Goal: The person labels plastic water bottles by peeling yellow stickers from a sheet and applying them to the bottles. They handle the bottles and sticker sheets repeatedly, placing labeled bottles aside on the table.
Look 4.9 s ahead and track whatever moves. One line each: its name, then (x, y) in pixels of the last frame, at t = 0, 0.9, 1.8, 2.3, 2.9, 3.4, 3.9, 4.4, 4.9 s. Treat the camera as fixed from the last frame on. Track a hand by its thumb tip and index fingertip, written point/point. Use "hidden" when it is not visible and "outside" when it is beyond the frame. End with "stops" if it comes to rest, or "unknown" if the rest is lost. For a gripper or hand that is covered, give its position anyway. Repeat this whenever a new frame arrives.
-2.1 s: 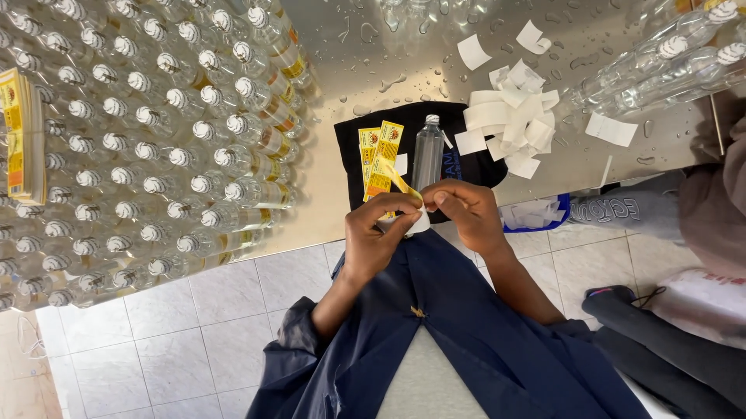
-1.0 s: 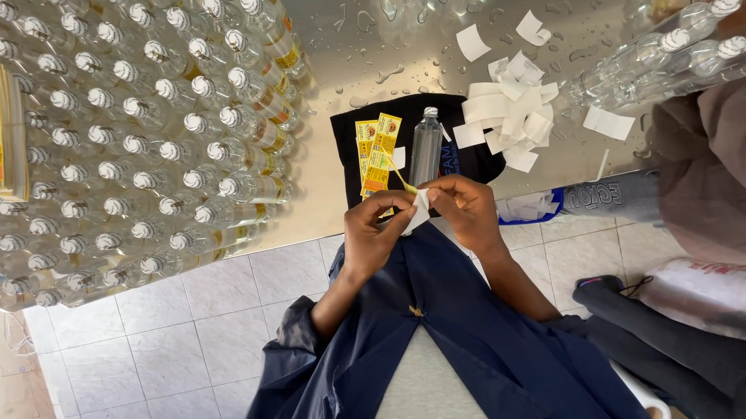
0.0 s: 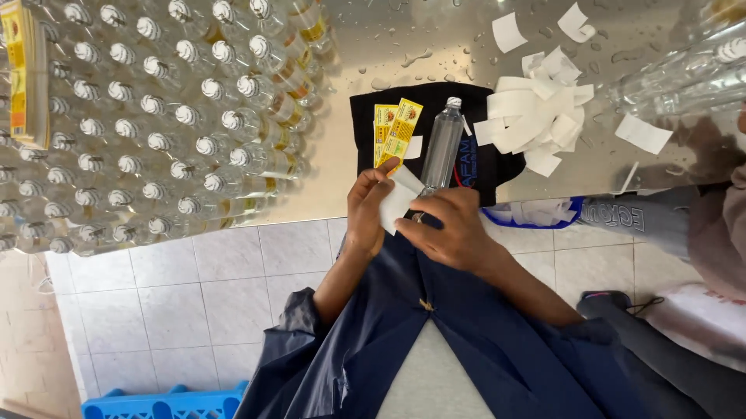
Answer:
yellow sticker label: (399, 198) (428, 150) (441, 173) (439, 176) (439, 176) (451, 180) (464, 183) (467, 181) (437, 184)
left hand: (390, 182)/(385, 185) (401, 151)/(401, 134) (402, 159)/(398, 155) (401, 161)/(398, 157) (401, 162)/(398, 159) (417, 169)/(415, 166) (434, 171)/(428, 153) (460, 191)/(469, 176) (426, 187)/(425, 182)
right hand: (403, 226)/(400, 222) (462, 157)/(465, 154) (485, 182)/(483, 185) (481, 186)/(479, 191) (480, 187)/(478, 192) (490, 190)/(488, 194) (500, 194)/(497, 196) (497, 195)/(493, 198) (521, 178)/(513, 171)

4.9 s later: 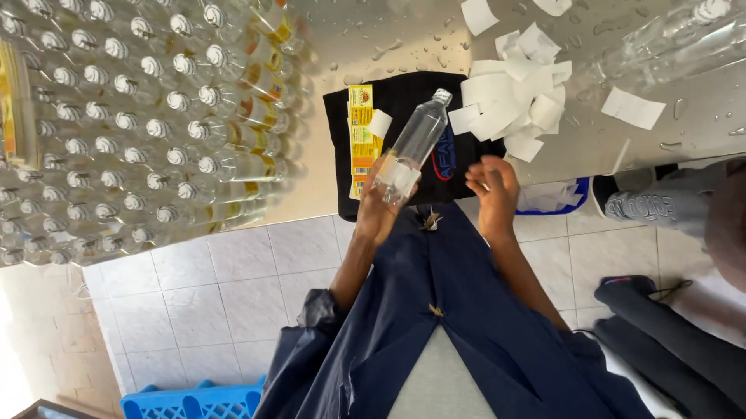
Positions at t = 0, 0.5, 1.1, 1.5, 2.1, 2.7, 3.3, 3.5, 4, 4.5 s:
clear plastic bottle with white cap: (413, 144) (439, 169) (423, 176) (421, 167) (424, 180) (417, 177) (421, 196) (400, 198) outside outside
yellow sticker label: (397, 176) (404, 178) (402, 179) (397, 172) (392, 187) (396, 202) (414, 224) (397, 229) (315, 20) hidden
left hand: (386, 179)/(386, 174) (384, 212)/(405, 168) (395, 198)/(387, 156) (394, 181)/(350, 150) (399, 230)/(397, 182) (396, 228)/(402, 216) (429, 251)/(422, 211) (414, 260)/(399, 204) (310, 166)/(306, 145) (312, 170)/(307, 158)
right hand: (487, 163)/(483, 157) (491, 121)/(478, 107) (480, 145)/(476, 150) (473, 141)/(474, 146) (473, 134)/(469, 140) (442, 123)/(441, 128) (418, 141)/(419, 143) (383, 146)/(383, 148) outside outside

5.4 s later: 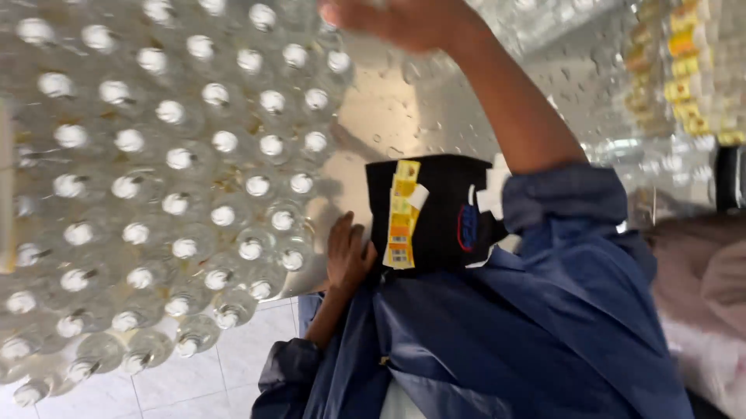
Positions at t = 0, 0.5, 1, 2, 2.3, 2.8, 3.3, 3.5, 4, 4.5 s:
yellow sticker label: hidden hidden hidden (476, 233) (486, 241) (508, 246) (529, 253) (526, 255) (513, 276) (518, 282)
small bunch of yellow labels: (402, 215) (402, 215) (420, 221) (453, 246) stops
white backing paper strip: hidden hidden hidden (485, 207) (498, 215) (523, 219) (534, 233) (530, 238) (510, 255) (520, 247)
left hand: (369, 241)/(361, 227) (392, 206)/(373, 194) (401, 191)/(400, 187) (448, 248)/(451, 240) (463, 265)/(463, 251) (497, 285)/(498, 259) (518, 295)/(525, 267) (523, 298)/(530, 270) (524, 294)/(524, 272) (529, 307)/(528, 270)

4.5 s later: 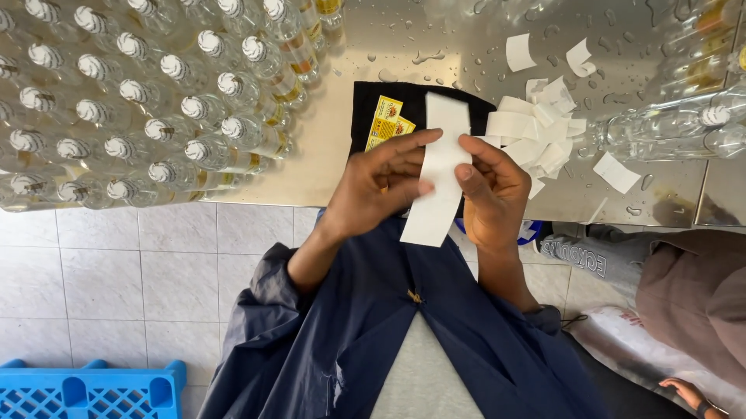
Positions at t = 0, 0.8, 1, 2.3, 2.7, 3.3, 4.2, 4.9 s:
yellow sticker label: (439, 172) (432, 173) (430, 191) (395, 159) (399, 157) (418, 193) (428, 174) (425, 180)
white backing paper strip: (446, 128) (421, 148) (437, 191) hidden hidden (467, 179) hidden hidden
left hand: (432, 184)/(437, 139) (434, 191)/(437, 165) (431, 195)/(438, 176) (425, 191)/(447, 168) (418, 189)/(449, 171) (404, 208)/(407, 169) (420, 189)/(419, 167) (420, 186)/(419, 165)
right hand: (462, 170)/(464, 144) (438, 192)/(447, 172) (438, 192)/(446, 179) (437, 192)/(436, 187) (437, 192)/(438, 194) (495, 160)/(495, 173) (425, 190)/(446, 167) (430, 176)/(442, 166)

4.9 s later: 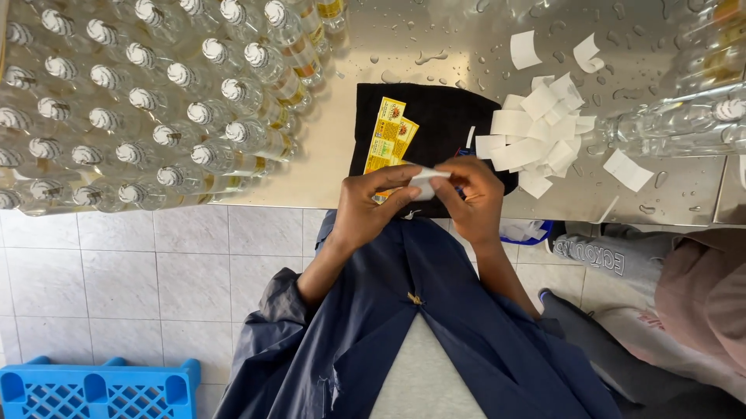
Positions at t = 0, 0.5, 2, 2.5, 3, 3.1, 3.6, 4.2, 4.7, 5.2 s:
clear plastic bottle with white cap: hidden hidden hidden hidden hidden hidden (684, 116) (434, 158) stops
yellow sticker label: (424, 182) (433, 136) (409, 166) (433, 129) (516, 156) (551, 182) (604, 276) (579, 206) (512, 190) (448, 177)
left hand: (419, 188)/(418, 166) (410, 195)/(439, 163) (380, 156)/(387, 143) (351, 162)/(368, 129) (385, 156)/(385, 138) (446, 158)/(452, 136) (683, 136)/(693, 85) (460, 128)/(429, 127) (445, 147)/(457, 145) (407, 165)/(403, 164)
right hand: (429, 177)/(441, 167) (442, 169)/(440, 163) (447, 186)/(478, 140) (458, 146)/(470, 121) (549, 182)/(570, 165) (578, 208)/(597, 195) (629, 302)/(637, 296) (600, 222)/(609, 209) (540, 206)/(551, 186) (487, 171)/(485, 164)

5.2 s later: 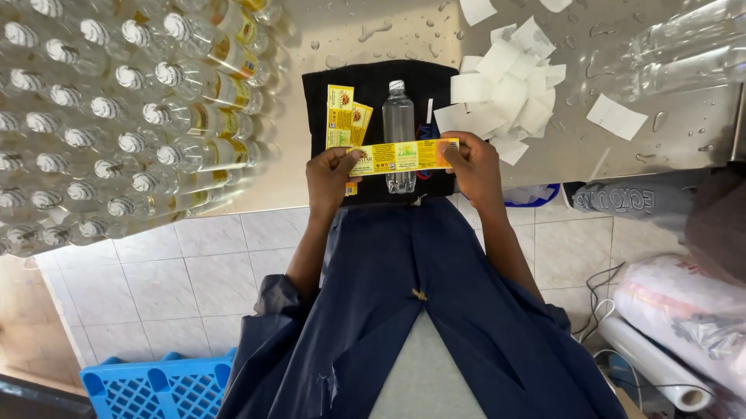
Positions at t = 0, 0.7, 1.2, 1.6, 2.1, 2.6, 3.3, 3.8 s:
clear plastic bottle with white cap: (399, 137) (399, 137) (399, 137) (402, 134) (429, 131) (412, 128) (425, 151) (416, 140)
yellow sticker label: (403, 157) (400, 165) (398, 165) (410, 162) (444, 158) (433, 154) (400, 184) (409, 169)
left hand: (358, 151)/(356, 150) (358, 160)/(356, 161) (360, 161)/(356, 161) (380, 159)/(371, 162) (424, 169)/(425, 160) (428, 176)/(407, 145) (377, 206)/(394, 158) (422, 194)/(419, 165)
right hand: (441, 145)/(441, 137) (432, 151)/(433, 149) (429, 151)/(431, 149) (439, 147)/(439, 146) (464, 151)/(468, 146) (457, 152)/(458, 146) (441, 99)/(426, 90) (415, 80)/(415, 83)

